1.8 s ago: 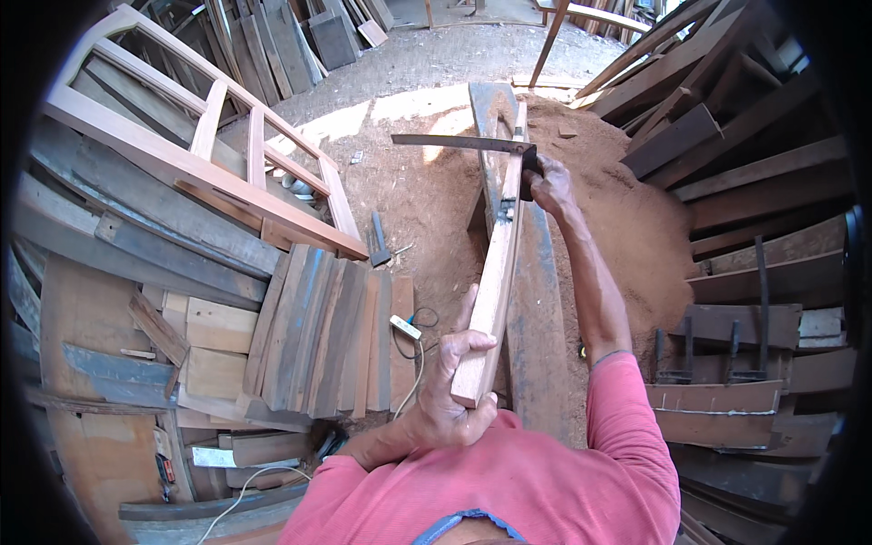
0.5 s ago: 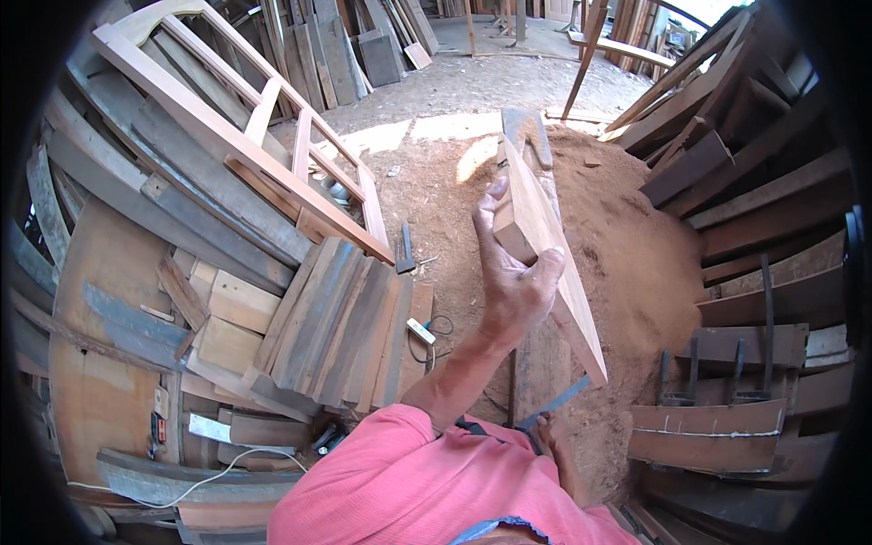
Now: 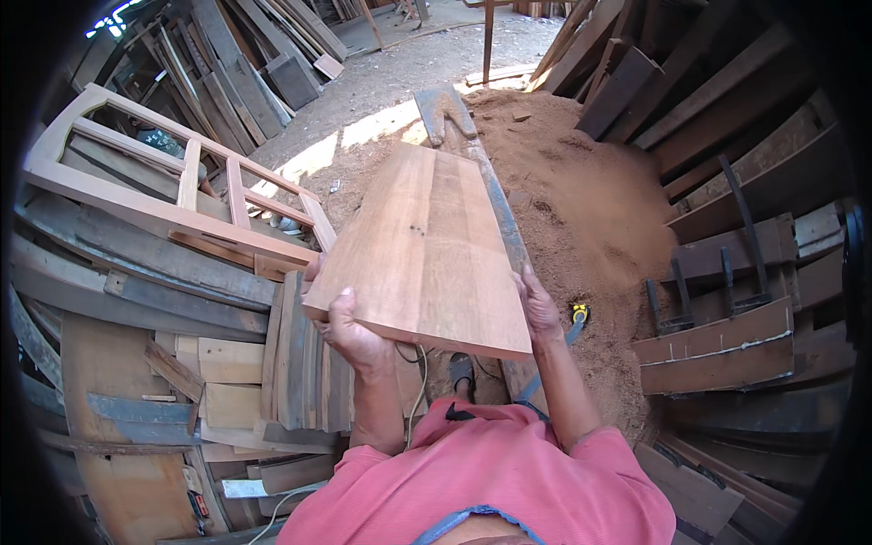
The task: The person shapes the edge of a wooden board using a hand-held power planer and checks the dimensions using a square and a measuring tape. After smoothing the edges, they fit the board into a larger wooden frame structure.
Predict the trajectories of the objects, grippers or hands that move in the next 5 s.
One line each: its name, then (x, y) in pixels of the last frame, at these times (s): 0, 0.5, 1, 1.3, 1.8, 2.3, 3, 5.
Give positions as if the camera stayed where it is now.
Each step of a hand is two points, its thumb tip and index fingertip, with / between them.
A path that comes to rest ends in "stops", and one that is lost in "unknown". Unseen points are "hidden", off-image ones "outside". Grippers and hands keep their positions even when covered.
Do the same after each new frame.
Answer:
light wooden board: (425, 245) (409, 224) (407, 220) (406, 220) (402, 222) (399, 225) (396, 224) (437, 282)
metal try square: (531, 388) (531, 388) (531, 388) (531, 388) (531, 388) (531, 388) (556, 356) (526, 277)
left hand: (347, 292)/(317, 260) (300, 244)/(285, 242) (290, 242)/(282, 236) (295, 238)/(282, 238) (296, 239)/(281, 240) (296, 246)/(280, 244) (291, 251)/(279, 247) (364, 383)/(374, 343)
right hand: (529, 265)/(490, 264) (521, 239)/(483, 230) (512, 235)/(477, 228) (514, 232)/(479, 226) (513, 234)/(479, 228) (503, 248)/(480, 234) (528, 381)/(539, 379) (506, 297)/(503, 290)

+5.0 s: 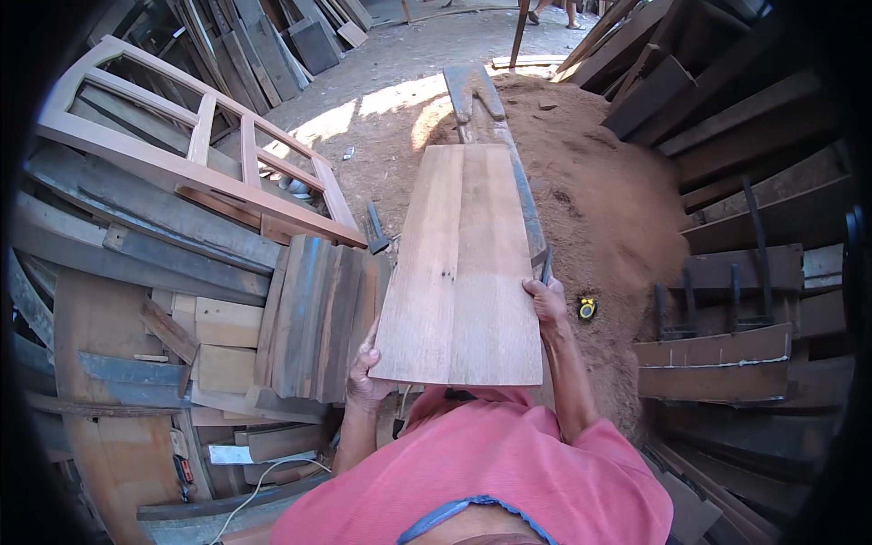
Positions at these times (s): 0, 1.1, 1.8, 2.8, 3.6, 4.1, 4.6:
light wooden board: (459, 259) (493, 238) (492, 234) (534, 223) (540, 249) (513, 209) (496, 155)
metal try square: (548, 266) (505, 178) (436, 162) (568, 331) (552, 389) stops
left hand: (376, 356)/(388, 316) (465, 333)/(493, 340) (476, 337)/(500, 339) (503, 287)/(542, 295) (513, 332)/(547, 339) (521, 322)/(521, 316) (530, 305)/(515, 261)
right hand: (525, 283)/(522, 275) (542, 232)/(542, 213) (507, 194)/(505, 186) (550, 352)/(559, 348) (624, 349)/(582, 322) (538, 338)/(545, 317) (515, 260)/(524, 254)

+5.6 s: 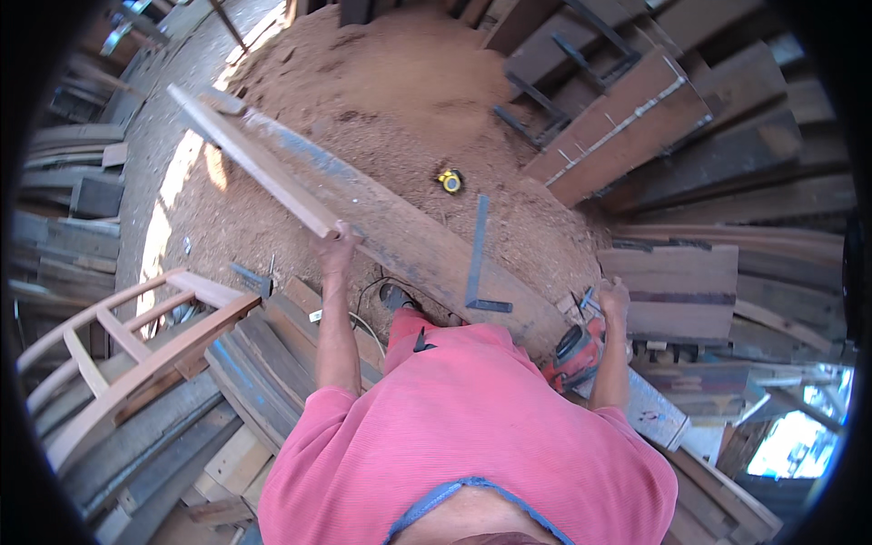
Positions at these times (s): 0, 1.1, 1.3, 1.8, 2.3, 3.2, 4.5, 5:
light wooden board: (256, 166) (256, 161) (257, 161) (249, 153) (254, 154) (231, 138) (270, 157) (274, 148)
red power planer: (576, 353) (539, 274) (472, 207) (326, 228) (329, 251) (251, 176) (199, 121) (186, 101)
left hand: (342, 224)/(333, 223) (352, 217)/(306, 207) (354, 219)/(307, 207) (367, 219)/(308, 210) (363, 220)/(336, 210) (376, 220)/(341, 205) (348, 230)/(319, 216) (363, 235)/(336, 220)
right hand: (601, 280)/(613, 278) (556, 252)/(550, 253) (492, 178)/(480, 185) (339, 192)/(348, 211) (339, 237)/(355, 245) (242, 147)/(259, 161) (185, 90)/(189, 104) (171, 73)/(175, 84)

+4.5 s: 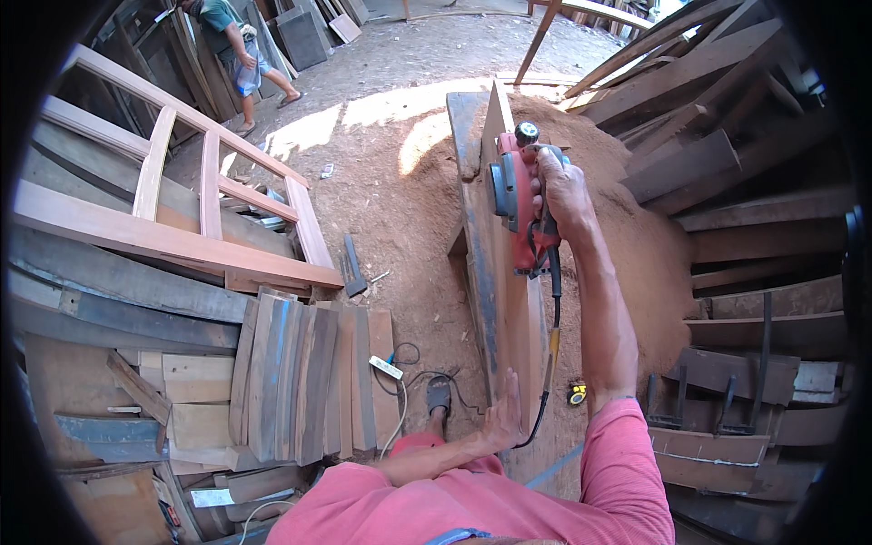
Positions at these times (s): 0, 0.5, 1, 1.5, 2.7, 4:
light wooden board: (518, 279) (516, 259) (515, 243) (510, 238) (551, 248) (536, 283)
red power planer: (525, 199) (513, 139) (506, 102) (524, 115) (581, 485) outside
left hand: (516, 405)/(513, 381) (516, 410)/(511, 383) (513, 407)/(504, 374) (515, 404)/(498, 366) (623, 286)/(572, 187) (539, 379)/(531, 333)
right hand: (543, 151)/(525, 160) (526, 91)/(515, 103) (514, 56)/(505, 69) (543, 67)/(529, 81) (611, 473)/(601, 467) outside

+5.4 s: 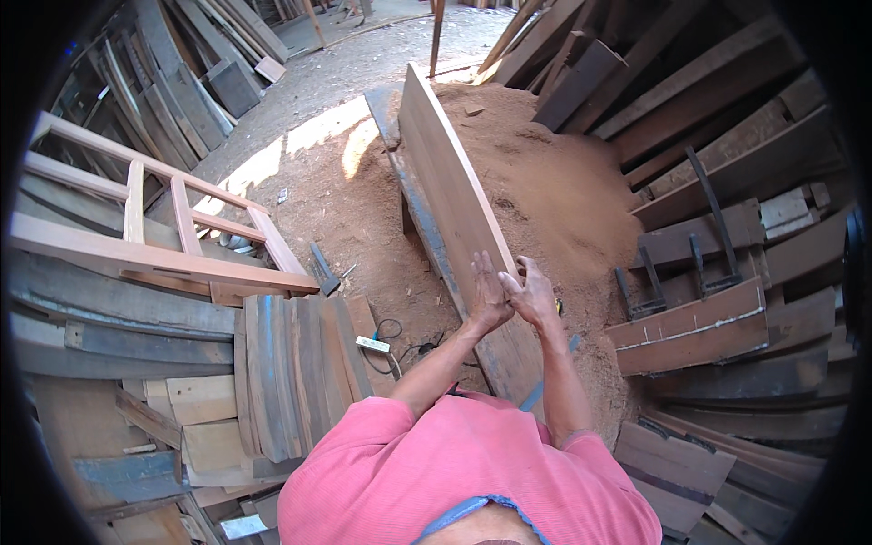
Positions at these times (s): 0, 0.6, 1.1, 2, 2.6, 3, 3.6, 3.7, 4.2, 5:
light wooden board: (450, 184) (437, 187) (421, 190) (404, 213) (402, 211) (397, 206) (401, 207) (406, 209) (427, 215) (432, 203)
metal try square: (534, 395) (561, 364) (554, 373) (363, 186) (350, 183) (346, 180) (355, 152) (375, 139) (477, 257) (488, 291)
left hand: (517, 295)/(484, 254) (488, 303)/(458, 263) (469, 305)/(453, 284) (427, 349)/(395, 288) (426, 355)/(393, 290) (424, 356)/(391, 291) (430, 358)/(397, 292) (434, 356)/(401, 291) (478, 352)/(447, 303) (453, 234)/(478, 208)
right hand: (506, 277)/(525, 264) (524, 373)/(534, 373) (534, 418)/(542, 417) (446, 192)/(444, 186) (421, 197)/(421, 193) (419, 185)/(417, 181) (425, 160)/(421, 157) (437, 163)/(435, 161) (485, 286)/(497, 291) (482, 333)/(494, 318)

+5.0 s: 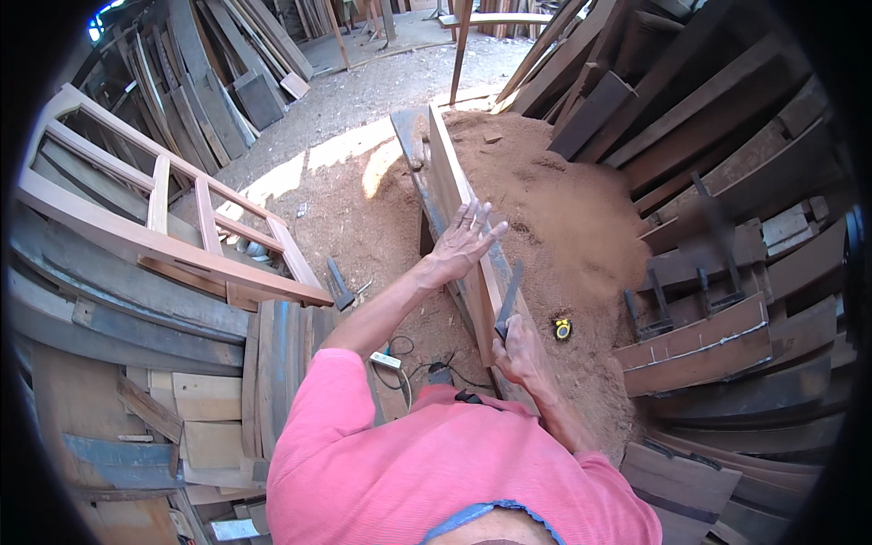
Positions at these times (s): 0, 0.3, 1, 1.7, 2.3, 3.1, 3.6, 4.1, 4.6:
light wooden board: (461, 218) (489, 247) (521, 276) (528, 277) (529, 277) (519, 286) (519, 292) (515, 285) (467, 298)
metal try square: (510, 300) (548, 326) (623, 332) (647, 276) (659, 317) (557, 270) (488, 250) (481, 252) (570, 335)
left hand: (477, 249)/(501, 226) (502, 285)/(512, 272) (501, 269)/(532, 230) (443, 272)/(446, 254) (456, 301)/(446, 286) (478, 345)/(486, 305) (497, 346)/(496, 303) (498, 345)/(499, 305) (425, 352)/(424, 331)
right hand: (501, 342)/(512, 329) (545, 367)/(556, 356) (629, 366)/(634, 354) (641, 300)/(647, 303) (652, 345)/(656, 352) (590, 316)/(592, 309) (534, 285)/(536, 279) (529, 281)/(532, 276) (577, 375)/(580, 374)

